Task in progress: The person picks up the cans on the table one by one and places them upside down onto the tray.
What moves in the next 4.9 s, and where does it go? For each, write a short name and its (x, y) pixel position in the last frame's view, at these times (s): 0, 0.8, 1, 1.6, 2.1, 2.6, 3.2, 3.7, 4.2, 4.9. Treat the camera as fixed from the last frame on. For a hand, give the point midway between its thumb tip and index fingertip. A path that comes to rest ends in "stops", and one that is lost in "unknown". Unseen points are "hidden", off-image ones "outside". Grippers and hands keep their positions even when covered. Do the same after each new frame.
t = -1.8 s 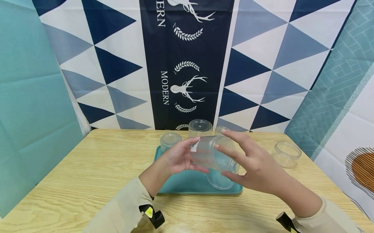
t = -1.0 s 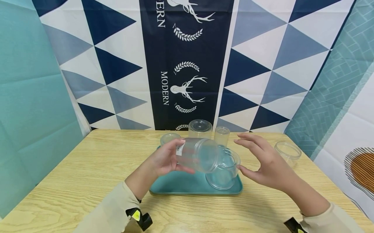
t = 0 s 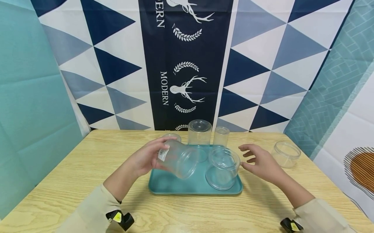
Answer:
clear plastic jar with white label: (178, 159) (176, 164) (179, 166) (187, 171) (191, 172) (193, 172) (194, 171) (195, 172) (195, 170) (194, 168)
left hand: (180, 142) (181, 149) (185, 153) (199, 163) (206, 166) (208, 167) (209, 164) (212, 163) (224, 164) (238, 169)
right hand: (247, 155) (241, 162) (240, 165) (239, 166) (238, 166) (238, 167) (243, 169) (247, 164) (262, 160) (280, 154)

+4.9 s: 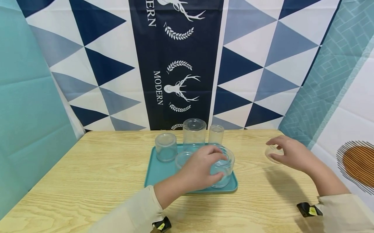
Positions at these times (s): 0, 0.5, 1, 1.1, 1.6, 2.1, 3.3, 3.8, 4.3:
short clear plastic jar: (278, 151) (278, 151) (278, 151) (278, 151) (277, 150) (271, 150) (261, 148) (259, 146) (253, 145)
left hand: (232, 167) (242, 172) (251, 177) (253, 176) (263, 175) (264, 166) (258, 152) (248, 144) (238, 141)
right hand: (274, 150) (281, 147) (286, 145) (286, 145) (279, 142) (273, 146) (264, 145) (261, 144) (251, 144)

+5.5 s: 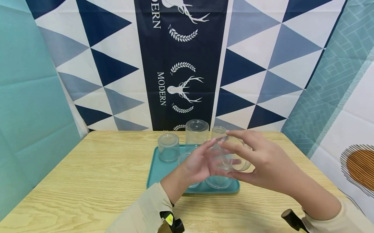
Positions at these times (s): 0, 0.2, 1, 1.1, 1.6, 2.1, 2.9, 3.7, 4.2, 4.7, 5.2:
short clear plastic jar: (229, 155) (226, 155) (217, 153) (216, 153) (210, 152) (199, 152) (176, 147) (161, 146) (150, 147) (151, 154) hidden
left hand: (230, 138) (228, 139) (217, 136) (216, 136) (209, 135) (198, 135) (176, 132) (162, 133) (156, 135) (160, 144) unknown
right hand: (230, 159) (230, 157) (236, 154) (236, 154) (240, 149) (244, 143) (247, 144) (240, 155) (239, 162) (239, 164) unknown

